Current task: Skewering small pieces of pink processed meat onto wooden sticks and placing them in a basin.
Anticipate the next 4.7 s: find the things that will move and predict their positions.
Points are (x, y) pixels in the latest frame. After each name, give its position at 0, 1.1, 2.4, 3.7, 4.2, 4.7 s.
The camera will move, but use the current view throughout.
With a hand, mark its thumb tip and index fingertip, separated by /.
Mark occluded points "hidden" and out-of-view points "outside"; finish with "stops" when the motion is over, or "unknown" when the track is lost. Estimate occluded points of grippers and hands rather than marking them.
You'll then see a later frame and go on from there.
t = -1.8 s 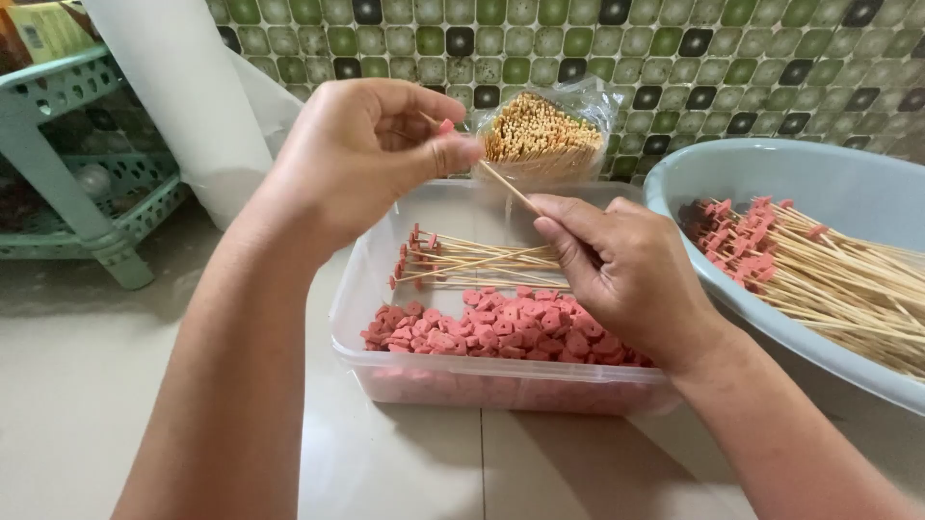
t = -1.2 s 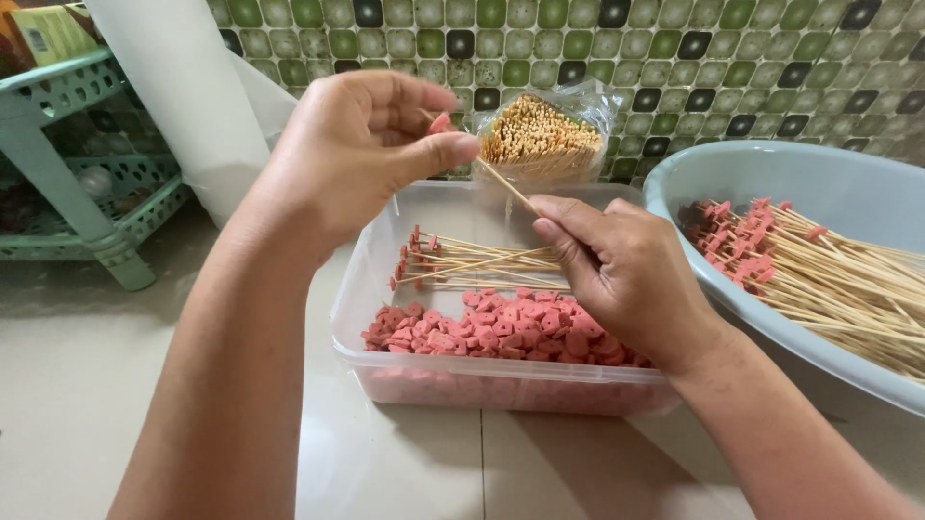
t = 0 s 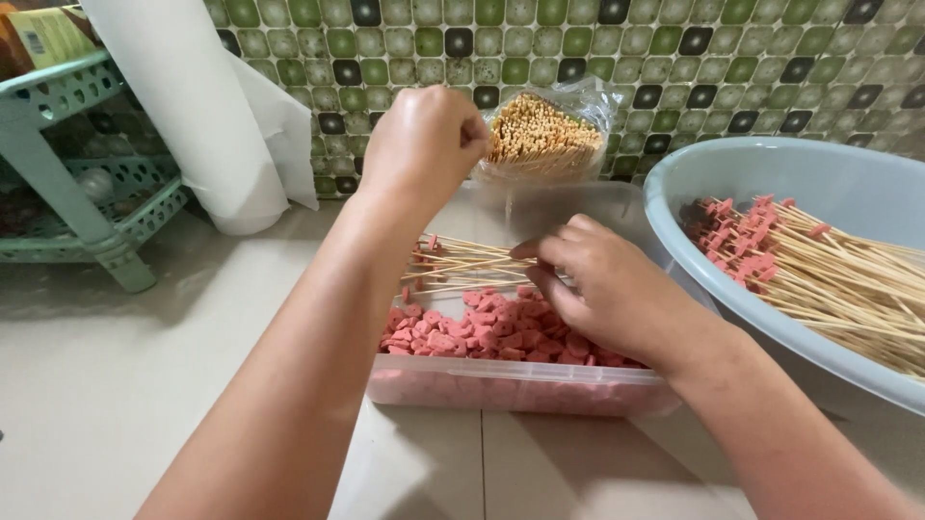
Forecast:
wooden skewer: hidden (565, 182) (527, 204) (509, 206) (514, 210) hidden
left hand: (473, 142)/(474, 162) (529, 351)/(536, 343) (466, 301)/(482, 319) (456, 169)/(455, 109) (475, 194)/(467, 125) (458, 248)/(463, 257)
right hand: (540, 280)/(515, 263) (556, 210)/(548, 210) (534, 240)/(520, 238) (539, 240)/(513, 220) (538, 239)/(511, 223) (522, 272)/(499, 237)

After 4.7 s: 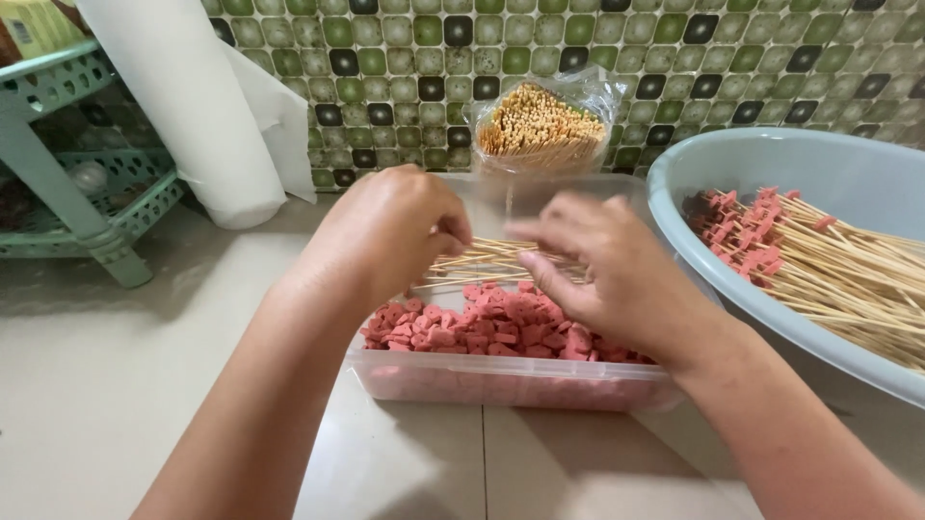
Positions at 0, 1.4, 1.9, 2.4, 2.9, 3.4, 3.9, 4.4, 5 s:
wooden skewer: hidden (472, 53) (527, 114) (522, 152) (505, 178) (502, 173) (484, 175) (483, 183) (495, 230)
pink meat slice: hidden hidden hidden hidden hidden (459, 234) (385, 118) (403, 132) hidden
left hand: (457, 243)/(462, 251) outside/(423, 6) outside/(483, 34) (533, 349)/(533, 341) (473, 323)/(502, 335) (445, 243)/(475, 221) (394, 132)/(358, 66) (399, 151)/(391, 68) (434, 214)/(436, 205)
right hand: (522, 266)/(499, 231) (543, 245)/(517, 203) (561, 207)/(552, 155) (560, 219)/(538, 196) (547, 232)/(526, 216) (545, 233)/(521, 212) (542, 235)/(516, 211) (540, 237)/(515, 214) (531, 257)/(514, 244)

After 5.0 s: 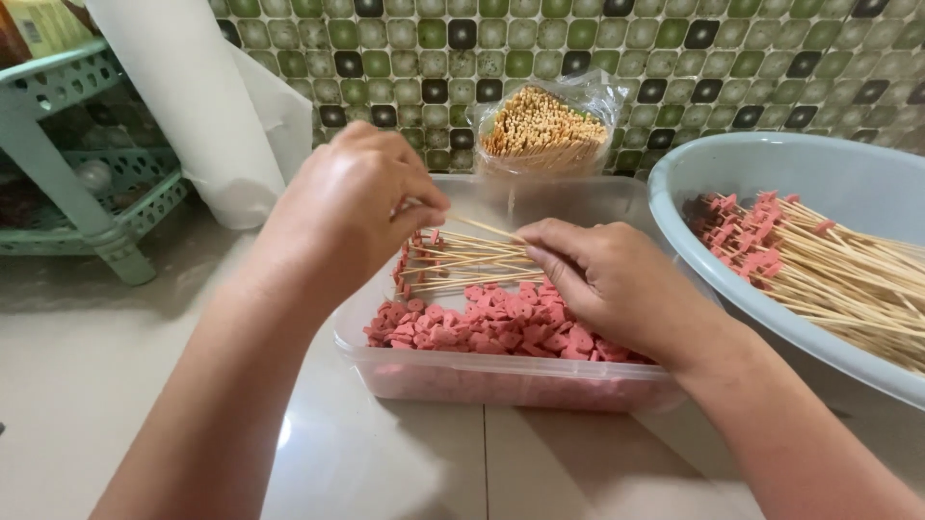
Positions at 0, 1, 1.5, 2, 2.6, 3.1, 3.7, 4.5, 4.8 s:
wooden skewer: hidden hidden hidden hidden (537, 166) (534, 189) (521, 208) (535, 170) (528, 173)
left hand: (438, 215)/(440, 206) (482, 127)/(489, 135) (475, 122)/(472, 148) unknown
right hand: (533, 258)/(516, 245) (548, 297)/(522, 297) (555, 304)/(522, 302) (542, 250)/(528, 200) (556, 216)/(542, 213) (548, 229)/(551, 246) (540, 242)/(550, 263) (568, 214)/(542, 209) (564, 218)/(538, 217)

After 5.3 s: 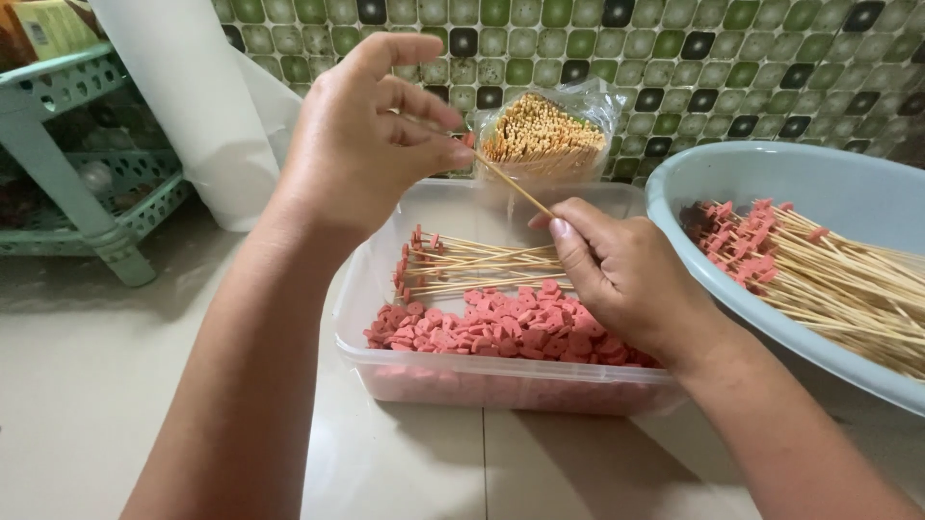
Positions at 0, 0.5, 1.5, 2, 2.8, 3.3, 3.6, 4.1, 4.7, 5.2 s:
wooden skewer: (523, 192) (521, 200) (503, 252) (504, 264) hidden hidden (514, 229) (507, 238) stops
pink meat slice: (467, 142) (470, 154) (439, 241) (446, 262) (444, 242) (455, 233) stops
left hand: (466, 156)/(440, 57) (469, 169)/(454, 53) (416, 158)/(397, 68) (414, 94)/(405, 41) (440, 162)/(463, 132) (472, 303)/(431, 262) (466, 294)/(439, 273) (463, 291)/(442, 272) (471, 304)/(436, 281) (451, 298)/(430, 299)
right hand: (558, 231)/(534, 237) (551, 234)/(530, 234) (537, 262)/(538, 277) (546, 276)/(522, 261) (569, 284)/(544, 282) (582, 257)/(549, 282) (550, 255)/(540, 256) (533, 266)/(523, 255) (535, 186)/(512, 140) (549, 159)/(541, 147)

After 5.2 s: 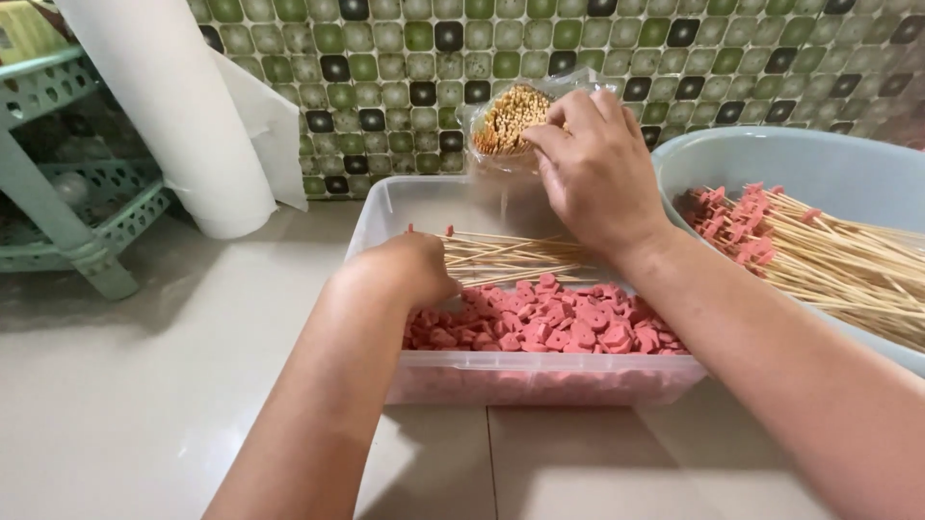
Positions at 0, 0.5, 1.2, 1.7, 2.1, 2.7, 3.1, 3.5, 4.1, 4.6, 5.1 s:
wooden skewer: hidden hidden (618, 90) (614, 151) (619, 134) (616, 174) (645, 146) (646, 145) (631, 160) (618, 173) (563, 167)
left hand: (450, 295)/(429, 296) (447, 298)/(431, 299) (436, 300)/(430, 305) (455, 213)/(461, 210) (496, 195)/(514, 224) (505, 233)/(453, 169) (478, 334)/(445, 326) (445, 321)/(463, 319) (428, 330)/(454, 299) (428, 297)/(461, 280) (463, 137)/(445, 105)
right hand: (544, 148)/(535, 136) (557, 139)/(558, 129) outside (733, 31)/(687, 68) (737, 63)/(712, 77) (676, 197)/(658, 236) (709, 179)/(681, 205) (709, 180)/(679, 202) (708, 195)/(674, 219) (689, 203)/(658, 230) (656, 206)/(610, 226)

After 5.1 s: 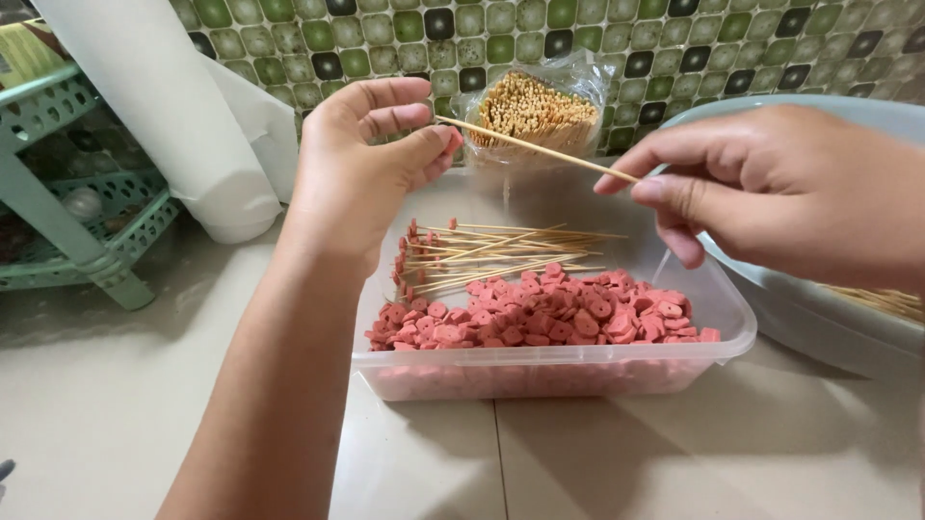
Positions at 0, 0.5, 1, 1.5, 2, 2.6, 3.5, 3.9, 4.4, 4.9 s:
wooden skewer: (552, 153) (555, 163) (567, 163) (561, 169) (564, 164) (575, 154) (489, 189) (499, 231) stops
pink meat slice: (451, 139) (443, 133) (466, 141) (458, 137) (468, 139) (480, 128) (401, 195) (429, 230) stops
left hand: (448, 129)/(429, 97) (434, 123)/(431, 89) (463, 138)/(443, 100) (457, 132)/(429, 99) (467, 136)/(437, 95) (507, 159)/(489, 137) (526, 327)/(529, 306) (509, 305)/(519, 299) (471, 300)/(502, 286) (470, 299)/(477, 297)
right hand: (648, 188)/(604, 211) (647, 198)/(607, 219) (658, 194)/(617, 217) (652, 200)/(609, 223) (655, 187)/(620, 218) (661, 180)/(625, 213) (557, 200)/(525, 214) (534, 238)/(537, 247) (556, 108)/(552, 101) (553, 119)/(558, 120)

